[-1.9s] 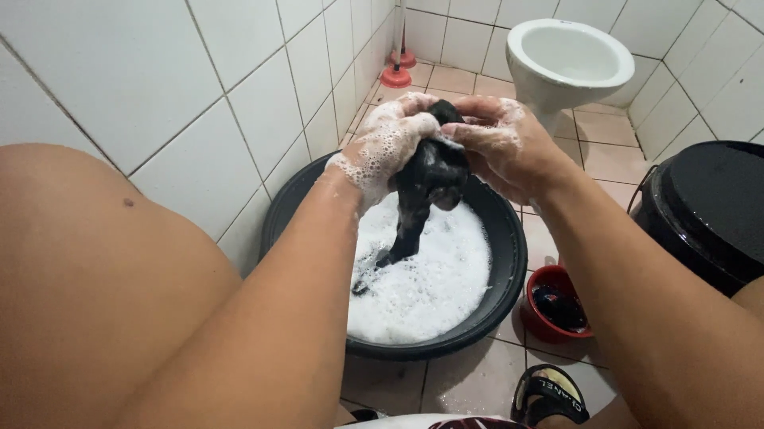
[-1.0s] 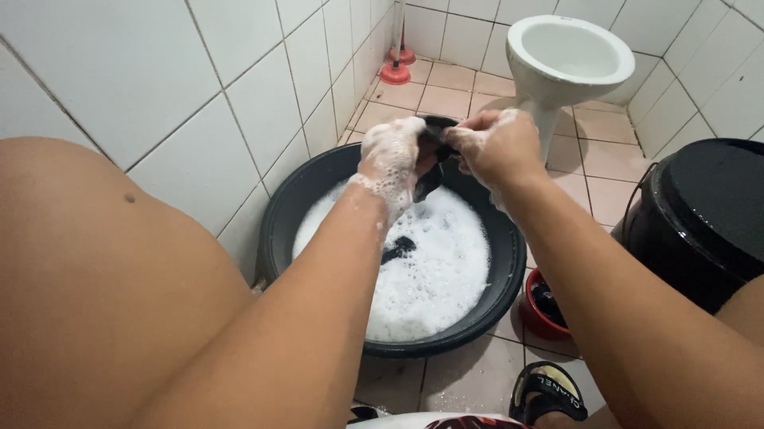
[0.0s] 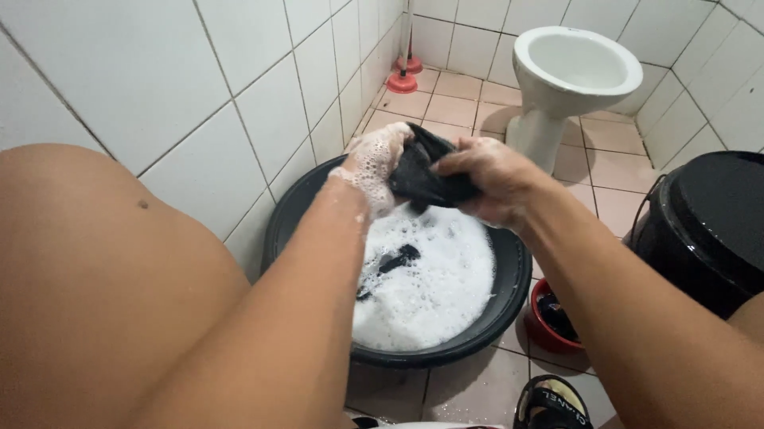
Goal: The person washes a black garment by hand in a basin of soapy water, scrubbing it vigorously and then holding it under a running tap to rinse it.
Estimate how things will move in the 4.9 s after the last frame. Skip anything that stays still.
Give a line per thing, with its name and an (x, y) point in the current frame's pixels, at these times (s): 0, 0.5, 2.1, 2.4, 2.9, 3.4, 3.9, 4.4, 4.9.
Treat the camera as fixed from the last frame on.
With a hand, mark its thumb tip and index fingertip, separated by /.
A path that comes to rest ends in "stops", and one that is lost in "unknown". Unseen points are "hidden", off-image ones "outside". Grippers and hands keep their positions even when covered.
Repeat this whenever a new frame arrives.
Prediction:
black wet garment: (426, 173) (412, 135) (367, 154) (363, 154) (452, 154) (442, 140) (458, 174) (420, 165) (464, 182)
left hand: (413, 134)/(416, 139) (384, 117)/(381, 114) (392, 144)/(417, 138) (399, 142)/(425, 143) (433, 124)/(436, 129) (352, 100)/(370, 110) (412, 137)/(417, 150) (349, 153)/(368, 163) (455, 152)/(457, 163)
right hand: (446, 153)/(441, 163) (442, 116)/(420, 115) (359, 185)/(370, 196) (354, 187)/(356, 193) (505, 101)/(493, 114) (485, 127)/(474, 131) (496, 141)/(476, 149) (462, 123)/(457, 148) (476, 120)/(484, 116)

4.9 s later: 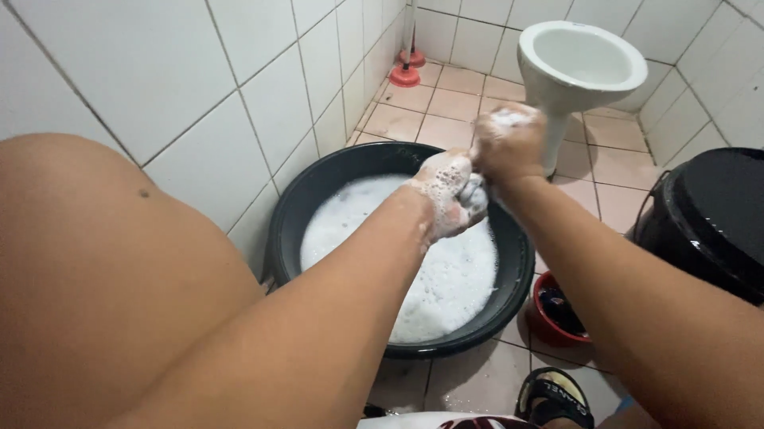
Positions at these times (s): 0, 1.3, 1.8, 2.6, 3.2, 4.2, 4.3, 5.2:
black wet garment: (476, 179) (451, 162) (466, 182) (461, 156) (462, 143) (446, 125) (461, 141) (431, 125)
left hand: (468, 148)/(469, 159) (418, 134)/(424, 146) (453, 127)/(465, 147) (445, 127)/(448, 147) (427, 98)/(431, 124) (437, 79)/(442, 95) (448, 80)/(453, 98) (438, 106)/(444, 121)
right hand: (491, 115)/(500, 112) (492, 111)/(502, 135) (454, 105)/(467, 94) (495, 78)/(498, 104) (489, 137)/(496, 126) (474, 58)/(467, 48) (472, 75)/(471, 80) (408, 115)/(417, 121)

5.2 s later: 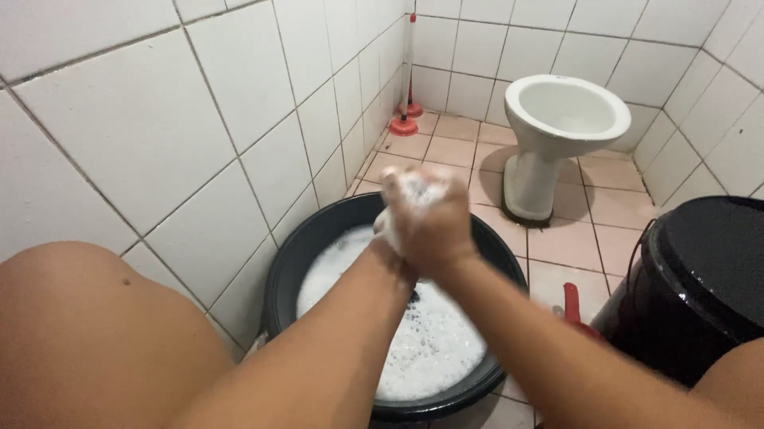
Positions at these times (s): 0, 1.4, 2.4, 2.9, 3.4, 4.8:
black wet garment: (413, 197) (433, 166) (421, 268) (424, 202) (414, 177) (432, 207)
left hand: (422, 176)/(429, 189) (451, 175)/(450, 181) (391, 197)/(401, 203) (385, 190)/(402, 195) (427, 172)/(437, 174) (433, 185)/(430, 194)
right hand: (388, 193)/(397, 196) (415, 174)/(423, 167) (385, 209)/(401, 207) (422, 160)/(438, 163) (406, 184)/(415, 189) (449, 136)/(459, 160)

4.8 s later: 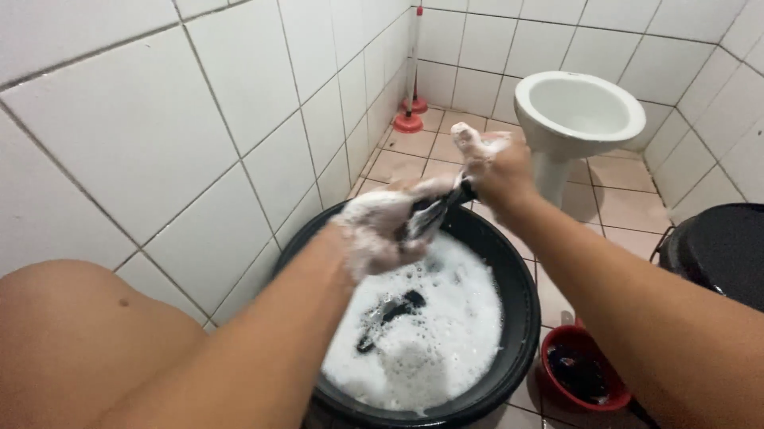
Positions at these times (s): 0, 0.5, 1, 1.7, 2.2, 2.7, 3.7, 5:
black wet garment: (437, 209) (476, 219) (449, 195) (423, 164) (480, 172) (450, 179) (443, 203) (451, 191)
left hand: (439, 187)/(436, 196) (465, 189)/(453, 187) (416, 118)/(423, 124) (429, 150)/(439, 154) (472, 158)/(474, 176) (418, 157)/(435, 162) (411, 158)/(410, 171) (430, 148)/(423, 176)
right hand: (454, 134)/(465, 159) (483, 115)/(464, 161) (467, 179)/(466, 168) (416, 143)/(423, 144) (460, 111)/(465, 121) (484, 121)/(472, 147) (467, 217)/(476, 218) (479, 175)/(480, 185)

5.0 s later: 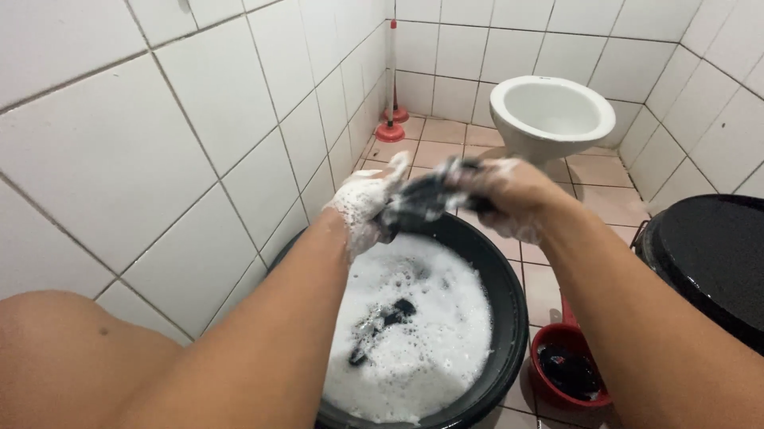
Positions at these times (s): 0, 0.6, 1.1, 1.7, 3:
black wet garment: (427, 198) (440, 188) (438, 177) (444, 197) (453, 212)
left hand: (404, 157)/(399, 185) (422, 150)/(437, 159) (417, 120)/(463, 146) (444, 235)/(430, 229) (418, 228)/(420, 183)
right hand: (453, 181)/(455, 189) (435, 119)/(440, 134) (435, 165)/(417, 167) (450, 209)/(437, 181) (444, 177)/(445, 186)

